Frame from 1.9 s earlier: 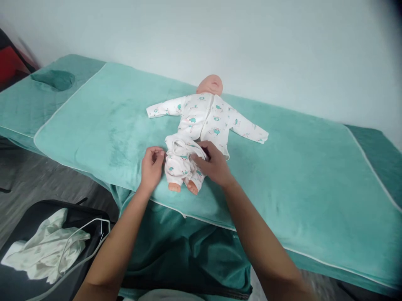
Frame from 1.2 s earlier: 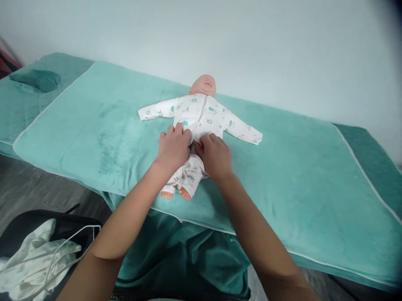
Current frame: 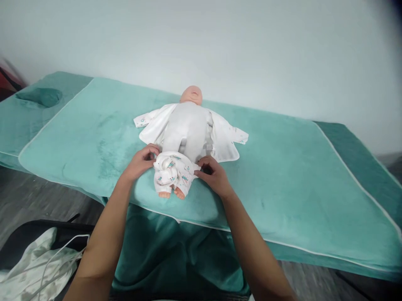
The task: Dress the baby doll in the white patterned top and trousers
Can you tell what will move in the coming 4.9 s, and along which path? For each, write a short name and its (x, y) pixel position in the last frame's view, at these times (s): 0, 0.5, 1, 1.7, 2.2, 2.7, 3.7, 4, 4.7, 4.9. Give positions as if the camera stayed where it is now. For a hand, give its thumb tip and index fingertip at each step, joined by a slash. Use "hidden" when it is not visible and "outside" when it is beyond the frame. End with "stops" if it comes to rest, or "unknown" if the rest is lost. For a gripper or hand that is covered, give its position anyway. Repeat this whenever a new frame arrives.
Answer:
white patterned baby trousers: (175, 173) (173, 170) (174, 172) (179, 170) (192, 157) (192, 159) (194, 152) (192, 152) (191, 153) (188, 153)
left hand: (161, 161)/(160, 157) (161, 151)/(159, 150) (161, 153)/(163, 152) (163, 159)/(160, 157) (165, 144)/(160, 144) (170, 142)/(163, 144) (177, 137)/(173, 135) (173, 133)/(169, 135) (174, 125)/(170, 130) (174, 127)/(171, 128)
right hand: (194, 171)/(200, 168) (197, 165)/(200, 168) (202, 161)/(202, 162) (199, 170)/(199, 168) (210, 145)/(215, 145) unknown

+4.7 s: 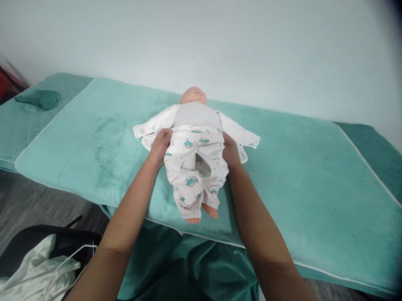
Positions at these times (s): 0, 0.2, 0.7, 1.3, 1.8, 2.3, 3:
left hand: (176, 131)/(172, 135) (176, 132)/(173, 134) (177, 136)/(172, 137) (178, 121)/(176, 123) (179, 112)/(175, 112) (175, 114)/(177, 116) (179, 141)/(178, 137)
right hand: (209, 139)/(208, 137) (211, 141)/(212, 136) (217, 141)/(219, 140) (212, 121)/(213, 126) (208, 113)/(213, 116) (211, 121)/(212, 120) (210, 138)/(209, 136)

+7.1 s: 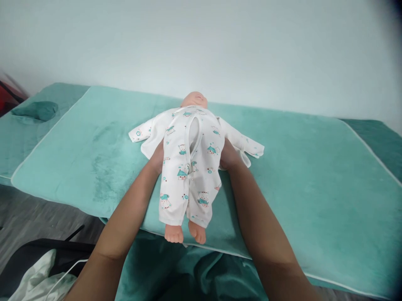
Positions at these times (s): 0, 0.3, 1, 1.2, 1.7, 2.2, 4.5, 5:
white patterned baby trousers: (191, 165) (195, 165) (195, 164) (196, 164) (194, 167) (194, 167) (195, 160) (198, 161)
right hand: (206, 138)/(203, 135) (206, 138)/(202, 133) (207, 138)/(207, 133) (207, 137)/(209, 134) (208, 135)/(206, 137) (207, 135)/(206, 138) (219, 129)/(215, 139) (222, 126)/(208, 130)

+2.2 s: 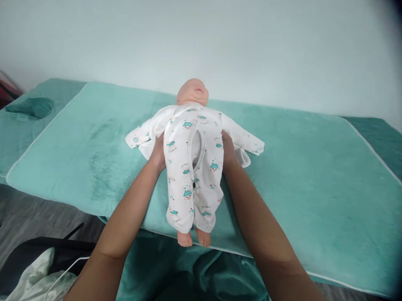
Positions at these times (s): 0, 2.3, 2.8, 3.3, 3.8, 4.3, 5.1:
left hand: (178, 133)/(178, 131) (175, 123)/(185, 124) (177, 123)/(186, 122) (173, 125)/(183, 123) (171, 209)/(170, 193) (183, 219)/(179, 206) (184, 223)/(183, 212)
right hand: (207, 133)/(205, 136) (219, 127)/(215, 137) (223, 123)/(208, 128) unknown

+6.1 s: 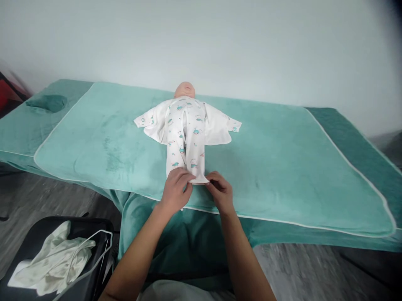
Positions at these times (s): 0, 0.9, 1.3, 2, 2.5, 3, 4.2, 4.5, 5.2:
white patterned baby trousers: (186, 136) (187, 144) (188, 145) (184, 143) (186, 142) (188, 138) (188, 140) (187, 139) (182, 145)
left hand: (189, 180)/(197, 178) (171, 125)/(170, 128) (172, 127)/(171, 131) (164, 133)/(168, 130) (168, 140)/(171, 136) (176, 144)/(178, 138) (171, 143)/(170, 149) (166, 144)/(167, 149) (157, 144)/(163, 143)
right hand: (205, 182)/(205, 181) (180, 100)/(179, 100) (172, 105)/(178, 104) (197, 119)/(194, 113) (204, 143)/(199, 139) (190, 148)/(187, 138) (201, 147)/(203, 154) (211, 147)/(206, 148) (211, 116)/(211, 113)

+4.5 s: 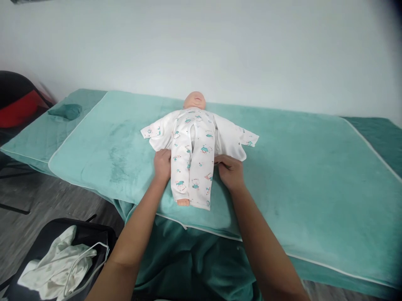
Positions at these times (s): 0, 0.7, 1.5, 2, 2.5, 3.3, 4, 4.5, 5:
white patterned baby trousers: (193, 156) (184, 163) stops
left hand: (171, 155)/(173, 162) (162, 155)/(168, 156) (163, 156)/(169, 156) (163, 155)/(169, 156) (160, 153)/(163, 149) (155, 144)/(153, 138) (154, 143)/(152, 138) (149, 142)/(147, 138) (151, 144)/(153, 143)
right hand: (221, 163)/(215, 164) (222, 130)/(222, 126) (208, 158)/(205, 159) (210, 166)/(210, 162) (210, 165)/(213, 168) (207, 160)/(207, 152) (197, 131)/(196, 136) (174, 122)/(183, 118) (181, 111)/(181, 112)

